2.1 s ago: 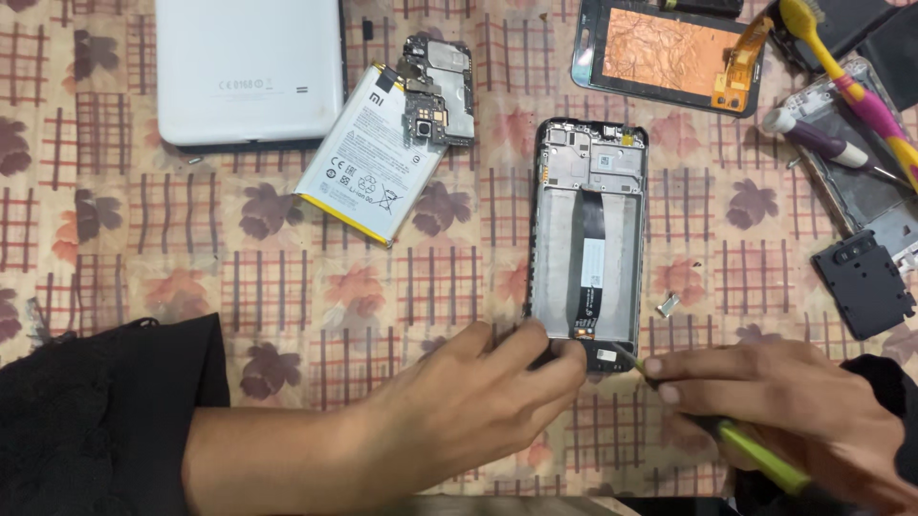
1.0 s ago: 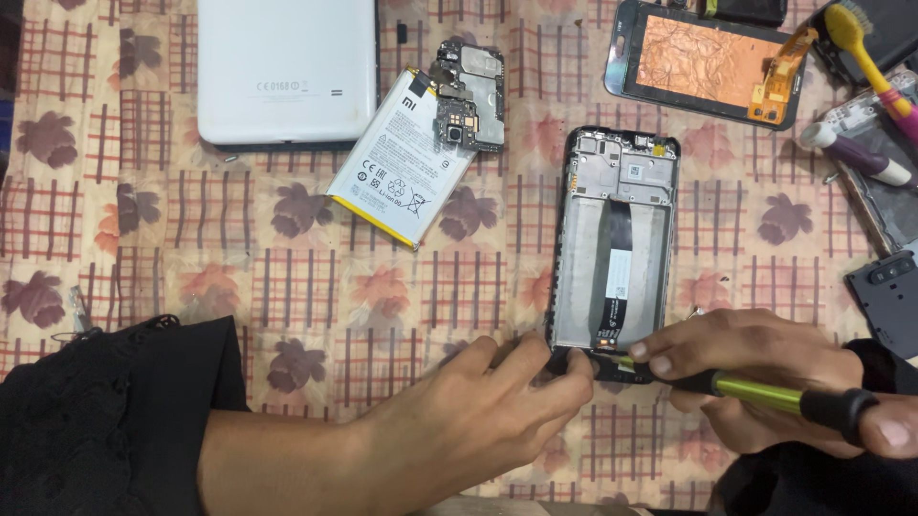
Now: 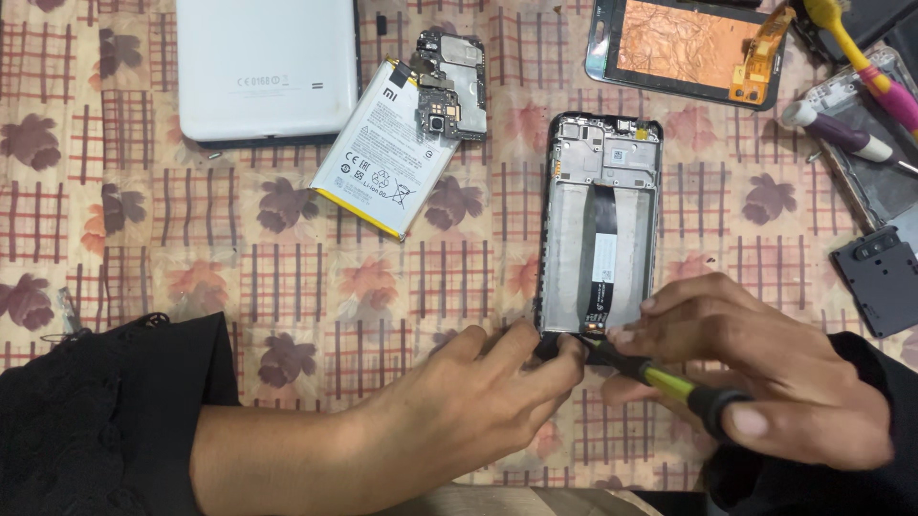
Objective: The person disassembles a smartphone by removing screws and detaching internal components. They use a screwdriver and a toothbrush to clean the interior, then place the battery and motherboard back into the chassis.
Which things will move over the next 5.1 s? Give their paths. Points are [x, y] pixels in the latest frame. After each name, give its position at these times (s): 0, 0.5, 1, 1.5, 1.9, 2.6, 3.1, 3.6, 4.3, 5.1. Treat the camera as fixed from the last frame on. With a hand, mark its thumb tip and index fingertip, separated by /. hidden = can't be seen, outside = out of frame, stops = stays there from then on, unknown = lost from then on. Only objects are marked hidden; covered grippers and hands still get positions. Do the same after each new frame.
green and black screwdriver: [664, 381] [669, 327] [670, 377] [691, 372] [731, 331] [763, 383] [747, 405] [770, 434] [755, 434] [778, 457]
left hand: [526, 424]/[532, 371] [463, 303]/[506, 278] [518, 315]/[516, 287] [526, 328]/[510, 306] [527, 321]/[524, 293] [553, 368]/[556, 334] [552, 364]/[545, 330] [563, 340]/[560, 319] [560, 316]/[556, 306] [561, 314]/[565, 303]
right hand: [724, 411]/[656, 359] [723, 388]/[647, 342] [636, 410]/[665, 380] [742, 368]/[670, 377] [667, 355]/[698, 288] [682, 389]/[740, 343] [672, 422]/[688, 382] [687, 413]/[750, 396] [694, 447]/[701, 403] [714, 440]/[759, 430]

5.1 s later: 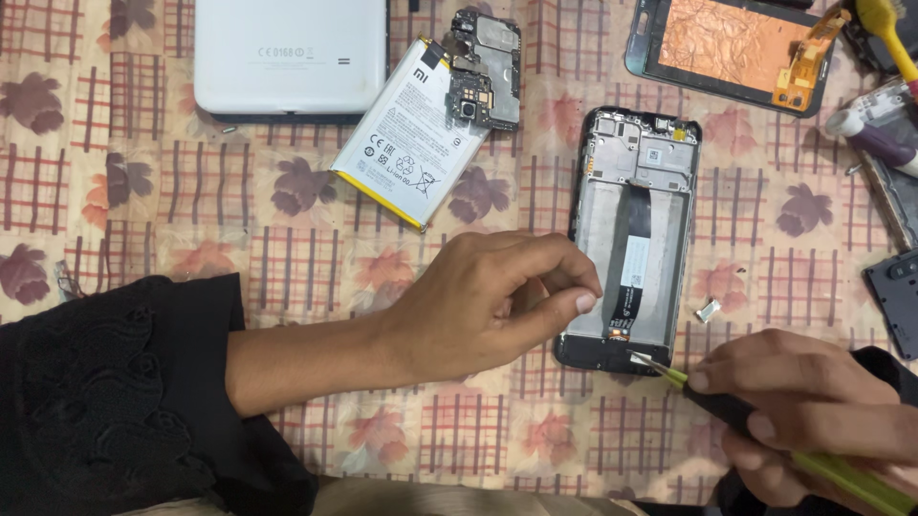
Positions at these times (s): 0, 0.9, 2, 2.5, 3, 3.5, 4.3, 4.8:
green and black screwdriver: [782, 444] [757, 412] [714, 414] [761, 367] [760, 427] [750, 433] [813, 398] [797, 399]
left hand: [582, 300]/[584, 292] [568, 302]/[571, 286] [552, 318]/[540, 310] [584, 346]/[592, 318] [583, 355]/[605, 316] [575, 359]/[605, 330] [589, 337]/[609, 307] [591, 338]/[609, 307]
right hand: [720, 429]/[764, 417] [685, 391]/[690, 352] [805, 452]/[689, 368] [715, 394]/[698, 324] [716, 445]/[689, 388] [712, 437]/[686, 390] [753, 385]/[775, 372] [722, 394]/[735, 363]

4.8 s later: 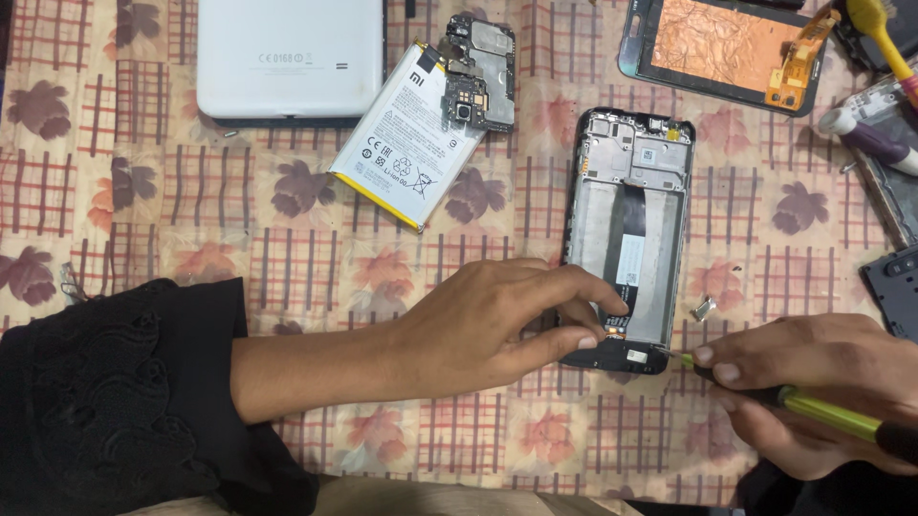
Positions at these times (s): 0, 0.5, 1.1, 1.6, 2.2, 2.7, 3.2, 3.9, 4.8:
green and black screwdriver: [800, 401] [788, 404] [777, 416] [774, 389] [790, 401] [803, 378] [796, 392] [787, 391] [805, 348]
left hand: [591, 341]/[609, 310] [593, 341]/[609, 311] [591, 335]/[608, 306] [573, 310]/[596, 298] [578, 312]/[599, 300] stops
right hand: [724, 397]/[737, 366] [747, 437]/[755, 380] [823, 470]/[742, 391] [872, 439]/[737, 380] [765, 426]/[727, 379] [735, 395]/[740, 338] [772, 406]/[750, 357] [789, 426]/[722, 370] [736, 353]/[771, 309]

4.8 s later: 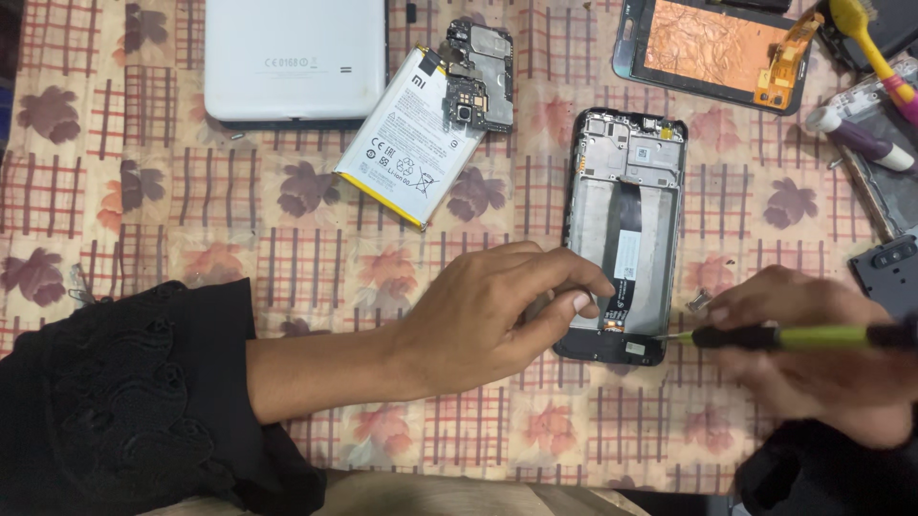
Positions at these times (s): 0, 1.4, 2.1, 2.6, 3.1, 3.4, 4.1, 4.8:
green and black screwdriver: [796, 337] [688, 321] [631, 382] [650, 364] [655, 337] [656, 360] [652, 364] [661, 347]
white Mi phone battery: [410, 138] [404, 159] [604, 246] [609, 265] [611, 273] [606, 300] [596, 266] [596, 266]
phone motherboard: [479, 77] [479, 77] [479, 77] [479, 77] [479, 77] [479, 77] [491, 92] [623, 130]
open smartphone chassis: [621, 236] [621, 236] [621, 236] [621, 236] [621, 236] [608, 286] [614, 293] [629, 255]
left hand: [578, 303]/[597, 292] [413, 125]/[415, 57] [586, 191]/[588, 161] [595, 260]/[608, 192] [589, 297]/[601, 216] [575, 325]/[602, 239] [493, 152]/[475, 38] [612, 190]/[629, 84]
right hand: [730, 343]/[763, 299] [672, 375]/[630, 323] [637, 389]/[628, 379] [636, 353]/[629, 349] [641, 343]/[623, 328] [633, 361]/[613, 348] [612, 422]/[597, 359] [626, 370]/[613, 338]

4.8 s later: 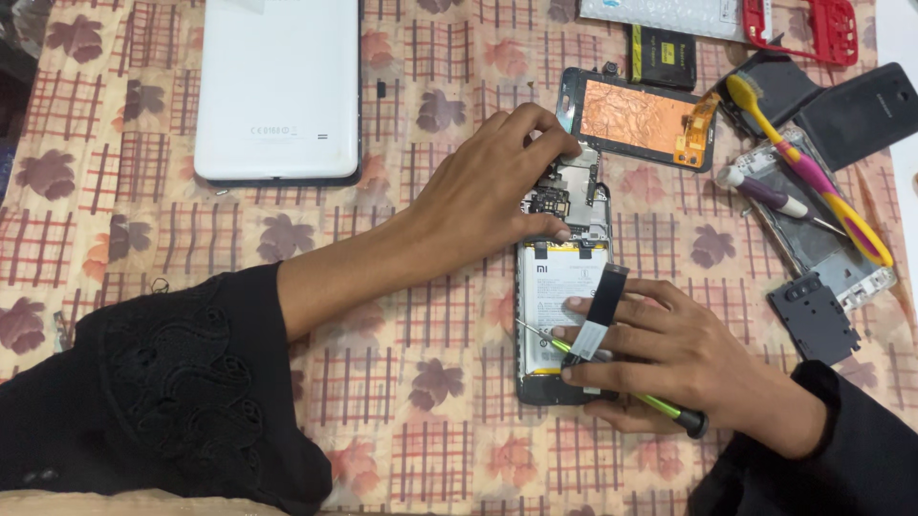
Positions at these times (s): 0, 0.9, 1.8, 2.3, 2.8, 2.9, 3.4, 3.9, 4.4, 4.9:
green and black screwdriver: [617, 380] [612, 371] [609, 378] [608, 370] [605, 365] [604, 373] [592, 394] [588, 395] [589, 393] [586, 351]
phone motherboard: [564, 189] [591, 167] [570, 221] [576, 226] [568, 223] [567, 226] [559, 210] [558, 202] [556, 203] [551, 203]
open smartphone chassis: [565, 291] [560, 284] [560, 308] [564, 310] [557, 307] [556, 311] [547, 287] [544, 276] stops
left hand: [564, 240]/[570, 152] [580, 169]/[597, 145] [568, 198]/[565, 183] [574, 247]/[571, 229] [575, 255]/[574, 240] [573, 250]/[574, 236] [542, 239]/[558, 230] [530, 231]/[549, 222] [522, 237]/[549, 225] [519, 201]/[548, 202]
right hand: [589, 404]/[573, 373] [586, 399]/[569, 367] [588, 411]/[567, 375] [586, 407]/[566, 369] [586, 405]/[566, 368] [585, 405]/[567, 368] [556, 409]/[556, 376] [573, 397]/[564, 380] [551, 413]/[559, 376] [562, 365]/[550, 331]

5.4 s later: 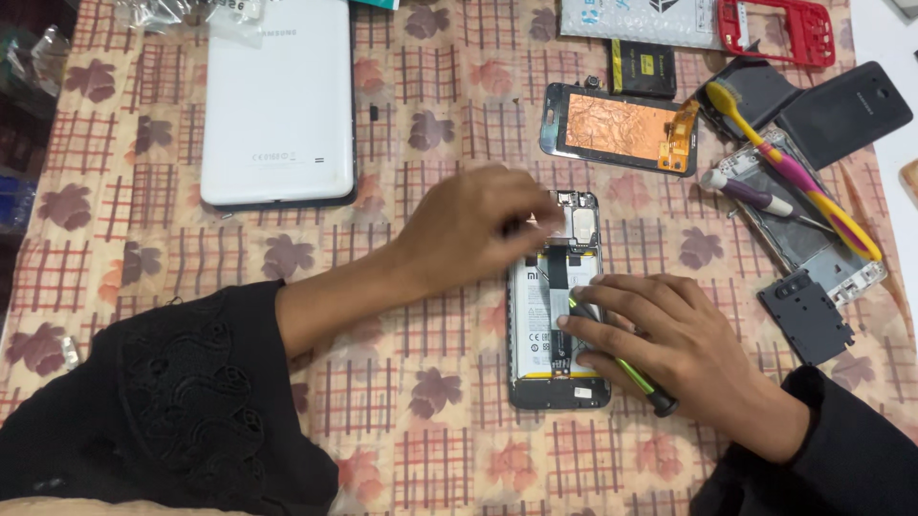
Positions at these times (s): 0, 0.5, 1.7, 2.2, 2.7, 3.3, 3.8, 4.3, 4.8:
green and black screwdriver: [614, 350] [610, 342] [612, 333] [667, 347] [751, 258] [708, 288] [643, 298] [726, 321] [684, 334]
phone motherboard: [565, 221] [564, 221] [563, 211] [560, 215] [568, 226] [567, 244] stops
open smartphone chassis: [558, 300] [556, 295] [556, 295] [556, 295] [556, 295] [568, 333] stops
left hand: [560, 222]/[554, 217] [552, 249]/[555, 228] [543, 228]/[536, 224] [543, 222]/[546, 177] [563, 251]/[553, 200] [560, 244]/[565, 212] [562, 311]/[561, 209] [572, 262]/[559, 213] [569, 252]/[560, 214]
right hand: [587, 360]/[570, 322] [584, 358]/[572, 319] [588, 345]/[573, 307] [636, 325]/[637, 311] [705, 261]/[701, 228] [675, 295]/[666, 279] [635, 331]/[604, 295] [691, 325]/[666, 307] [660, 322]/[644, 317]

